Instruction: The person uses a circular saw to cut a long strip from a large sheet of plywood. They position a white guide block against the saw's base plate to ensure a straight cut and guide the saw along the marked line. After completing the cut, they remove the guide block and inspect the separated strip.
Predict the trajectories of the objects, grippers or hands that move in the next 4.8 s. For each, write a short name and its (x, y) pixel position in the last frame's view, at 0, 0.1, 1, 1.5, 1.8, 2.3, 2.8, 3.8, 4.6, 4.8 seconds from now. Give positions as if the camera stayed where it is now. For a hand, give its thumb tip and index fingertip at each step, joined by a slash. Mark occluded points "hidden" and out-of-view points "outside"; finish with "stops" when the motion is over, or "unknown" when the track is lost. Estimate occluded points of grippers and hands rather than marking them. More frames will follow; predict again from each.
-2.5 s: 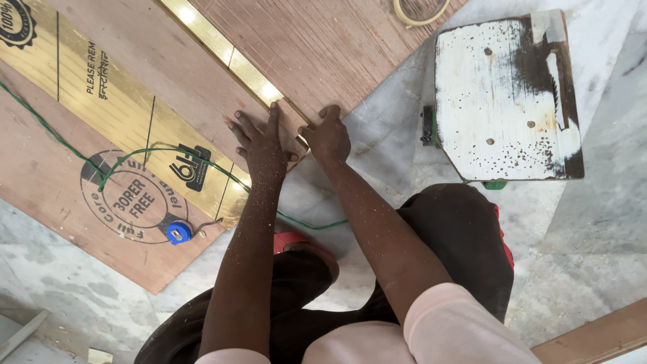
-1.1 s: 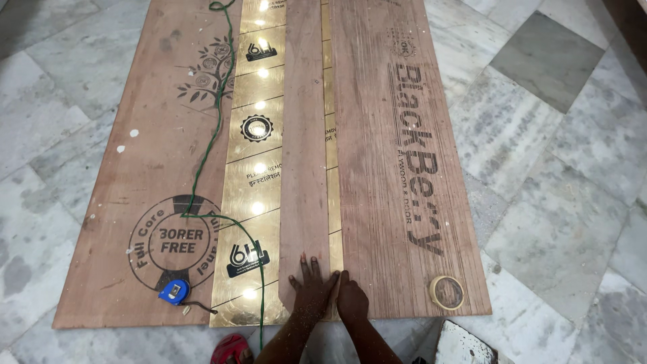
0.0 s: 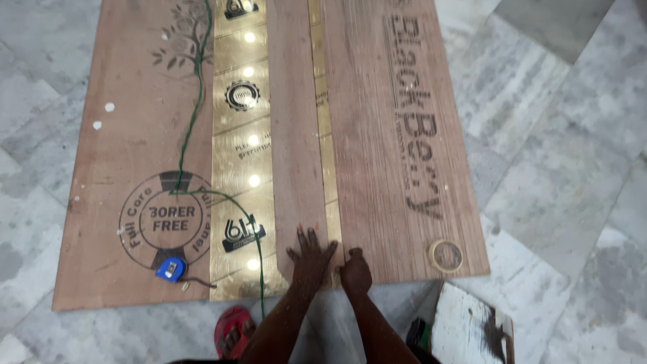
left hand: (328, 258)/(335, 239) (326, 252)/(334, 236) (323, 285)/(337, 241) (320, 283)/(336, 241) (320, 283)/(336, 240) (321, 286)/(335, 241) (322, 283)/(338, 245) (324, 256)/(337, 238) (346, 227)/(337, 222) (592, 268)/(545, 255)
right hand: (337, 267)/(353, 250) (339, 267)/(353, 257) (334, 267)/(349, 268) (335, 269)/(342, 270) (343, 274)/(344, 269) (341, 271)/(344, 270) (340, 268)/(344, 269) (357, 259)/(365, 248) (482, 281)/(577, 223) (525, 318)/(562, 281)

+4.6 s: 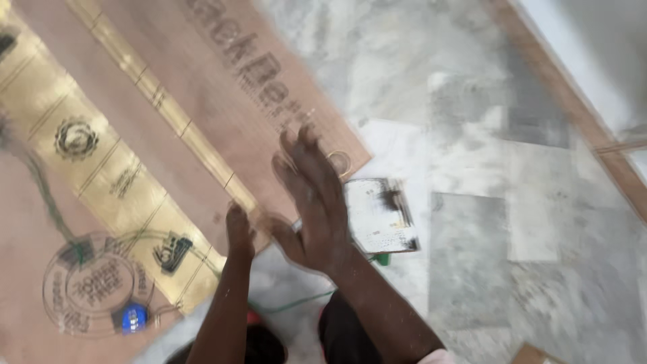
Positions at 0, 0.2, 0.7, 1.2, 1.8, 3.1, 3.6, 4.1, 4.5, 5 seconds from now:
left hand: (241, 201)/(237, 200) (320, 171)/(330, 160) unknown
right hand: (264, 217)/(285, 160) (309, 215)/(325, 180) (614, 347)/(569, 340) unknown

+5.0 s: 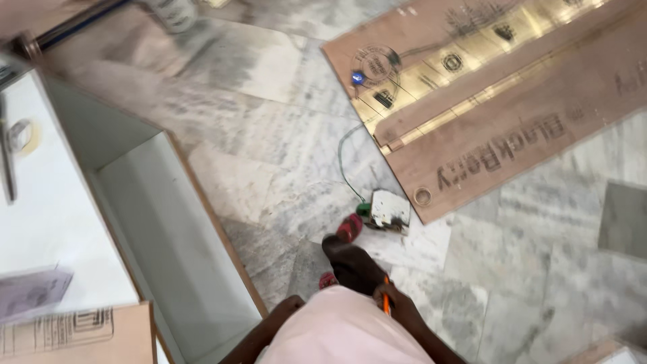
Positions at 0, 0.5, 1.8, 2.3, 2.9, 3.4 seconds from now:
orange pen-like tool with white end: (386, 297) (366, 224) (400, 156) (405, 163) (403, 157) (404, 156)
left hand: (306, 308)/(304, 308) (308, 166)/(305, 168) (385, 146)/(402, 146) stops
right hand: (380, 308)/(379, 300) (359, 223)/(363, 220) (398, 156)/(402, 153) (406, 158)/(407, 158) (403, 154)/(406, 152) (403, 153)/(408, 151)

